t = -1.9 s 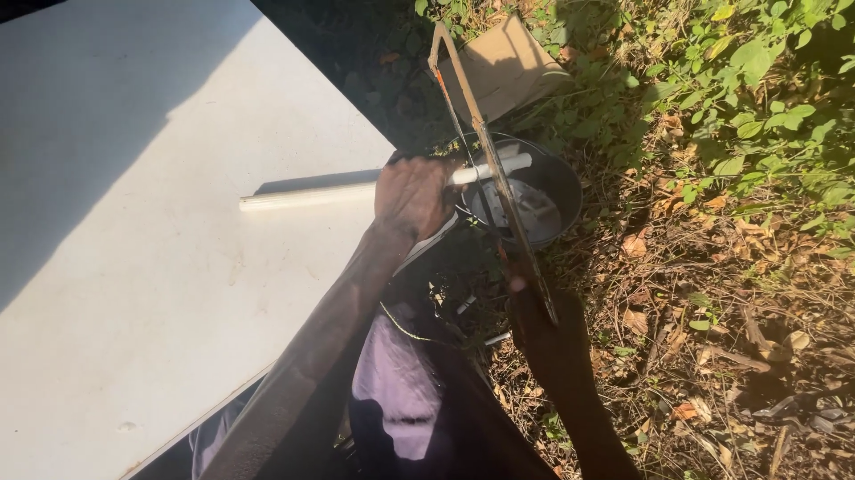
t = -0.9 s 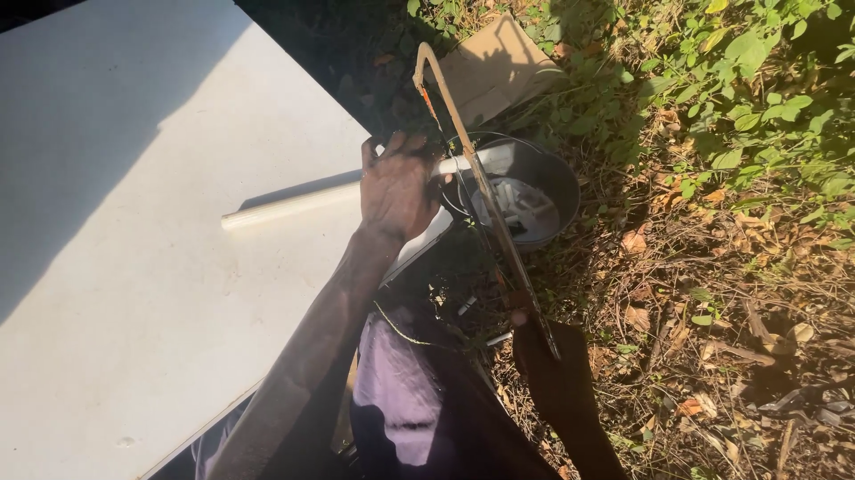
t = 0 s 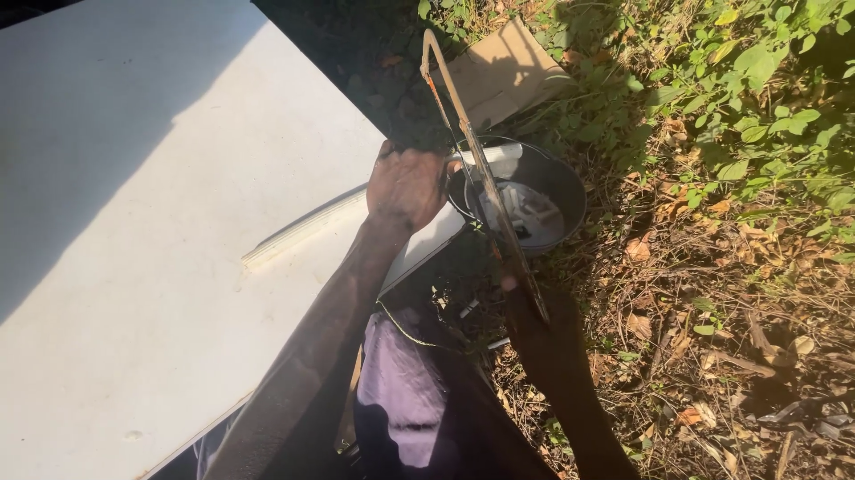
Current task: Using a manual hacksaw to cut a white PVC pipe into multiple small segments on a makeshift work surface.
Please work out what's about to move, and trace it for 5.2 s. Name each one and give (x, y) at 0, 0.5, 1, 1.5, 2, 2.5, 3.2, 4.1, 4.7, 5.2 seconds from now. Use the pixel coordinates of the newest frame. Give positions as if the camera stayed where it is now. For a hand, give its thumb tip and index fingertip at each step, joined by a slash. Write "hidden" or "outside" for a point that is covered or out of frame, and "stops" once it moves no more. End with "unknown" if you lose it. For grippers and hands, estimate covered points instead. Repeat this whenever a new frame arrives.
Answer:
hacksaw with orange blade: (481, 173) (475, 154) (613, 190) (605, 197) (501, 180) (344, 183) (319, 186) stops
white PVC pipe: (377, 197) (382, 203) (383, 197) (381, 191) (359, 160) (311, 186) (315, 199) (361, 184) (359, 201) (383, 213)
left hand: (460, 162)/(431, 195) (463, 169)/(439, 195) (455, 164)/(437, 194) (452, 164)/(430, 192) (434, 102)/(409, 122) (379, 133)/(363, 120) (388, 189)/(382, 175) (453, 180)/(449, 167) (441, 204)/(431, 206) (473, 244)/(464, 218)
right hand: (507, 288)/(526, 329) (504, 257)/(504, 314) (609, 287)/(590, 336) (590, 287)/(579, 313) (521, 267)/(534, 306) (389, 285)/(410, 247) (411, 233)/(422, 191) (460, 185)/(478, 163) (465, 206)/(488, 210) (469, 242)/(454, 250)

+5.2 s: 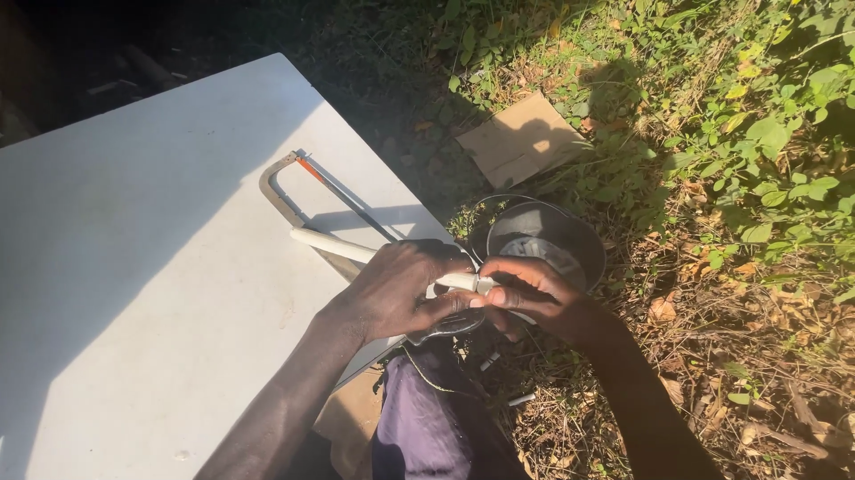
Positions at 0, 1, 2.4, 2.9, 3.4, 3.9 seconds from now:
hacksaw with orange blade: (354, 237) (354, 237) (354, 237) (354, 237) (355, 249) (595, 169)
white PVC pipe: (407, 267) (386, 268) (345, 244) (312, 238) (276, 259) (394, 259)
left hand: (484, 297)/(477, 273) (462, 296)/(451, 298) (414, 269)/(434, 246) (386, 244)/(393, 225) (338, 242)/(351, 217) (465, 243)/(453, 246)
right hand: (481, 294)/(468, 301) (477, 292)/(478, 279) (549, 283)/(553, 277) (493, 323)/(498, 286) (420, 331)/(415, 288) (598, 300)/(581, 319)

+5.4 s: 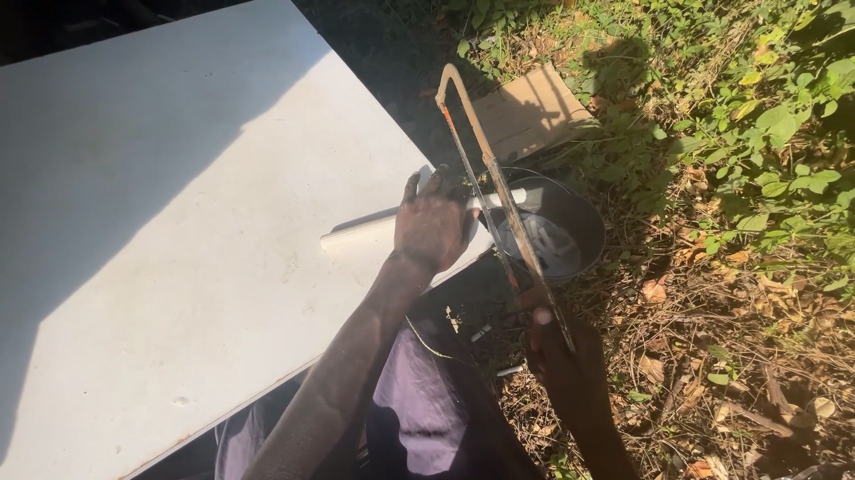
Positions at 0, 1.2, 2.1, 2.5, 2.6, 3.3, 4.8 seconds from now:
hacksaw with orange blade: (500, 203) (486, 186) (486, 184) (492, 178) (493, 179) (499, 208) (532, 244)
white PVC pipe: (422, 221) (420, 213) (432, 219) (430, 207) (429, 211) (428, 213) (447, 222)
left hand: (476, 210)/(465, 203) (476, 215)/(453, 220) (474, 217)/(460, 223) (474, 209)/(457, 206) (476, 210)/(458, 207) (484, 205)/(461, 217) (478, 240)/(471, 235)
right hand: (537, 310)/(544, 356) (531, 310)/(523, 291) (525, 294)/(519, 342) (538, 280)/(520, 286) (538, 278)/(524, 298) (537, 290)/(535, 335) (535, 319)/(548, 320)

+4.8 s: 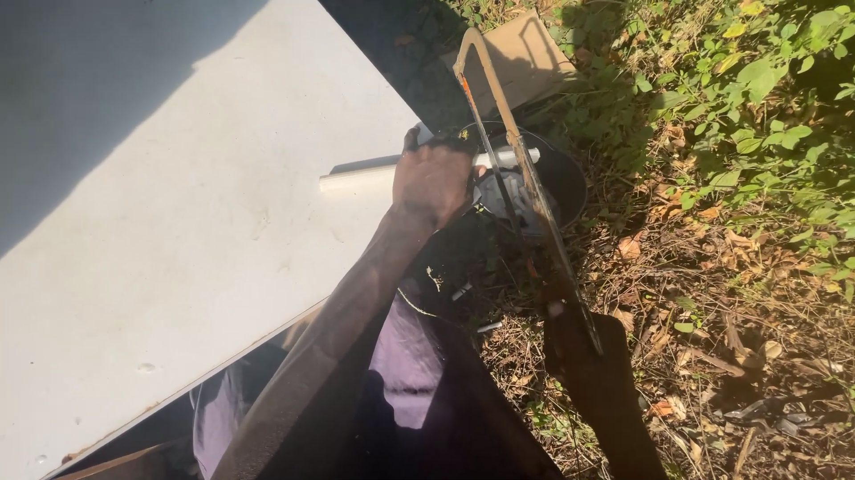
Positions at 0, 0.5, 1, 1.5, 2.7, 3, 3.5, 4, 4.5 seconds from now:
hacksaw with orange blade: (521, 189) (519, 180) (513, 175) (512, 182) (486, 120) (501, 191) (498, 187) (494, 181) (494, 139)
left hand: (462, 189)/(454, 185) (459, 178)/(451, 180) (482, 167)/(450, 190) (453, 171)/(446, 191) (475, 167)/(447, 185) (468, 166)/(442, 188) (453, 167)/(441, 195) (460, 164)/(438, 190) (465, 169)/(447, 184)
right hand: (522, 269)/(534, 269) (544, 286)/(532, 338) (539, 286)/(544, 336) (540, 289)/(541, 342) (508, 248)/(513, 237) (519, 309)/(518, 349) (508, 308)/(513, 337) (499, 307)/(509, 321) (502, 268)/(510, 279)

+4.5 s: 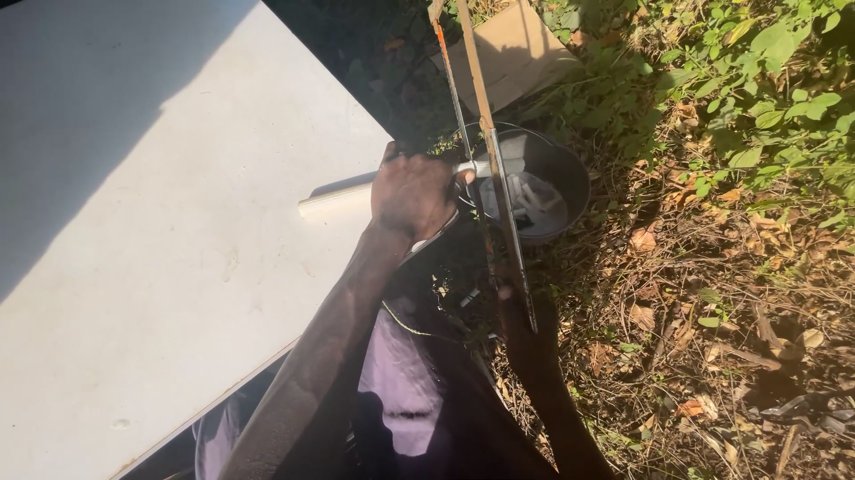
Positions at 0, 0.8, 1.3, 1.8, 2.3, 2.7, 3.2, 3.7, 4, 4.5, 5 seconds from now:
hacksaw with orange blade: (484, 153) (471, 174) (481, 196) (476, 180) (476, 187) (542, 141) (378, 159) (352, 148) stops
white PVC pipe: (410, 187) (398, 193) (401, 199) (406, 197) (398, 191) (376, 184) (246, 178) (239, 191) (301, 206) (357, 203) (325, 200)
short white PVC pipe segment: hidden hidden hidden hidden hidden hidden hidden hidden hidden (528, 200) (533, 377)
left hand: (455, 187)/(438, 204) (447, 196)/(449, 179) (453, 198)/(424, 217) (449, 195)/(430, 208) (448, 189)/(429, 201) (426, 178)/(425, 170) (280, 166)/(278, 158) (276, 183)/(275, 169) (360, 215)/(374, 191) (447, 214)/(423, 241) (397, 212)/(420, 173)
right hand: (500, 289)/(511, 299) (504, 297)/(515, 345) (520, 323)/(511, 304) (504, 297)/(516, 329) (500, 296)/(519, 365) (551, 293)/(560, 349) (409, 249)/(438, 260) (345, 252)/(381, 224) (391, 234)/(384, 164) (501, 211)/(530, 188) (537, 354)/(531, 356)

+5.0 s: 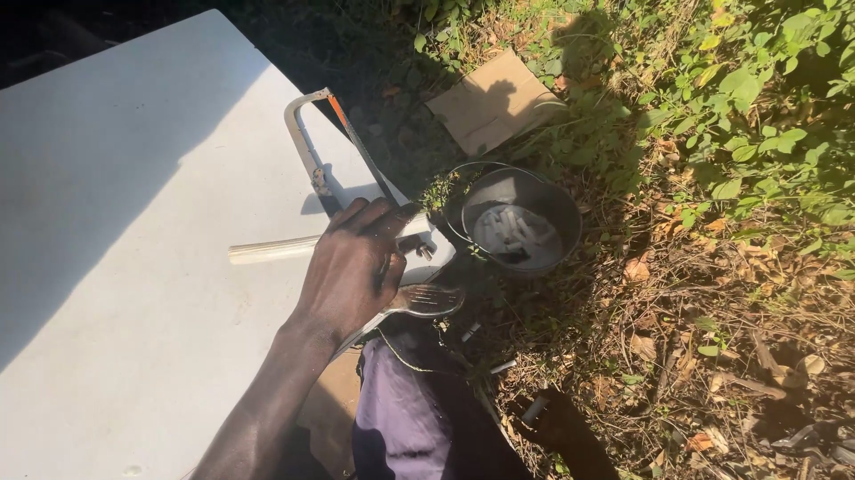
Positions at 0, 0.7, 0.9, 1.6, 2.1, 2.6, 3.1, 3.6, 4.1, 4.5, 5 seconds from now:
hacksaw with orange blade: (354, 200) (354, 200) (354, 200) (357, 205) (486, 135) (436, 199) (436, 200) (431, 198) stops
white PVC pipe: (330, 244) (326, 252) (313, 253) (272, 265) (363, 238) (390, 223) (405, 216) stops
left hand: (396, 253)/(416, 217) (371, 239)/(387, 196) (355, 243)/(365, 190) (299, 251)/(298, 222) (390, 232)/(394, 217) (409, 226)/(411, 204) (425, 216)/(412, 228) (421, 217)/(412, 217) (427, 217)/(415, 216) (424, 218)/(417, 201) (425, 216)/(416, 215)
right hand: (539, 384)/(533, 387) (542, 350)/(536, 349) (564, 354)/(550, 353) (408, 311)/(404, 273) (536, 255)/(524, 292) (488, 306)/(470, 316) (483, 310)/(471, 290) (482, 303)/(467, 287) (477, 300)/(493, 354) (477, 304)/(493, 356) (471, 304)/(478, 348)

